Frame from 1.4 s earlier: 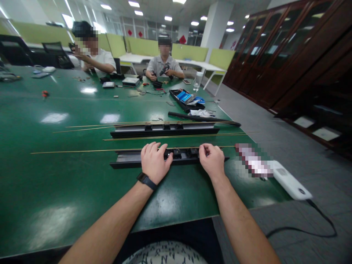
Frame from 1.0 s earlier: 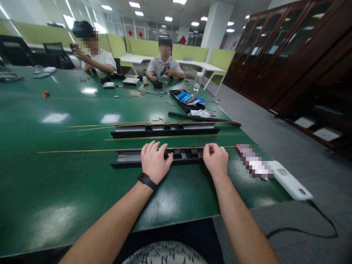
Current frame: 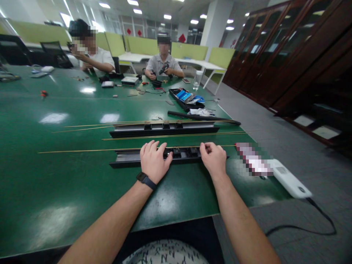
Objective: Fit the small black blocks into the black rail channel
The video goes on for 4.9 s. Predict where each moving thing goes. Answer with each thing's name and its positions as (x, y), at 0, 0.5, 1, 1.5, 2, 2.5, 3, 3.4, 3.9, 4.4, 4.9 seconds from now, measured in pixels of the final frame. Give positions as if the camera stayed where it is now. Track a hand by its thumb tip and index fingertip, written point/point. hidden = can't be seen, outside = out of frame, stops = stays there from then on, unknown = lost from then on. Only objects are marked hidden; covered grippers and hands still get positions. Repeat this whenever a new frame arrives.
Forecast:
long thin brass rod: (139, 149) (141, 149) (141, 149) (141, 149) (143, 148) (146, 148) (149, 148) (151, 148) (155, 148) (157, 148) (160, 148)

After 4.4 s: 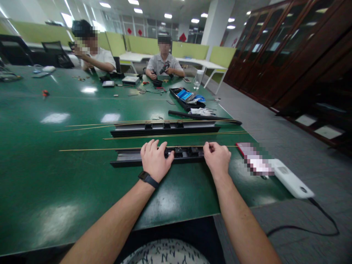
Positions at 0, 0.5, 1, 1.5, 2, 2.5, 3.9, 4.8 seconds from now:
long thin brass rod: (157, 147) (161, 147) (166, 147) (168, 147) (167, 147) (171, 147) (176, 147) (184, 147)

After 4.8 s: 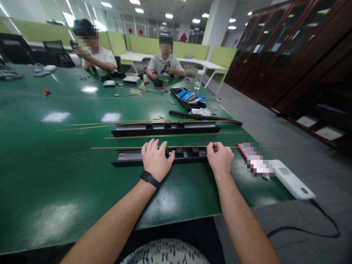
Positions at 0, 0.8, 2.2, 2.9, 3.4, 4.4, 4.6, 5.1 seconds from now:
right hand: (211, 144)/(210, 147) (208, 144)/(208, 148) stops

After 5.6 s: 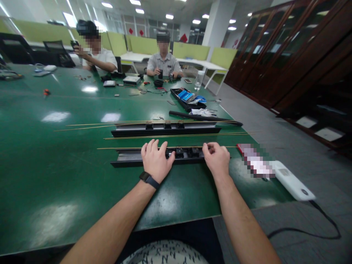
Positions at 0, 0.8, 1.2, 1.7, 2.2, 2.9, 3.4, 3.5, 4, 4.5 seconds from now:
long thin brass rod: (190, 147) (192, 147) (195, 147) (197, 147) (199, 147) stops

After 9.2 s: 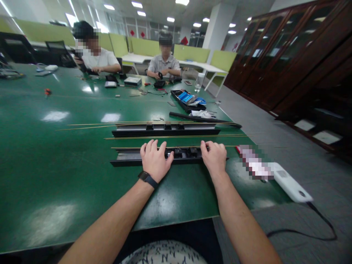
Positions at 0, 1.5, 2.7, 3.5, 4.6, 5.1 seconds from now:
right hand: (203, 142)/(204, 147) (203, 141)/(205, 148) (202, 139)/(204, 146) (202, 141)/(203, 148) (203, 141)/(204, 146) (210, 142)/(211, 149)

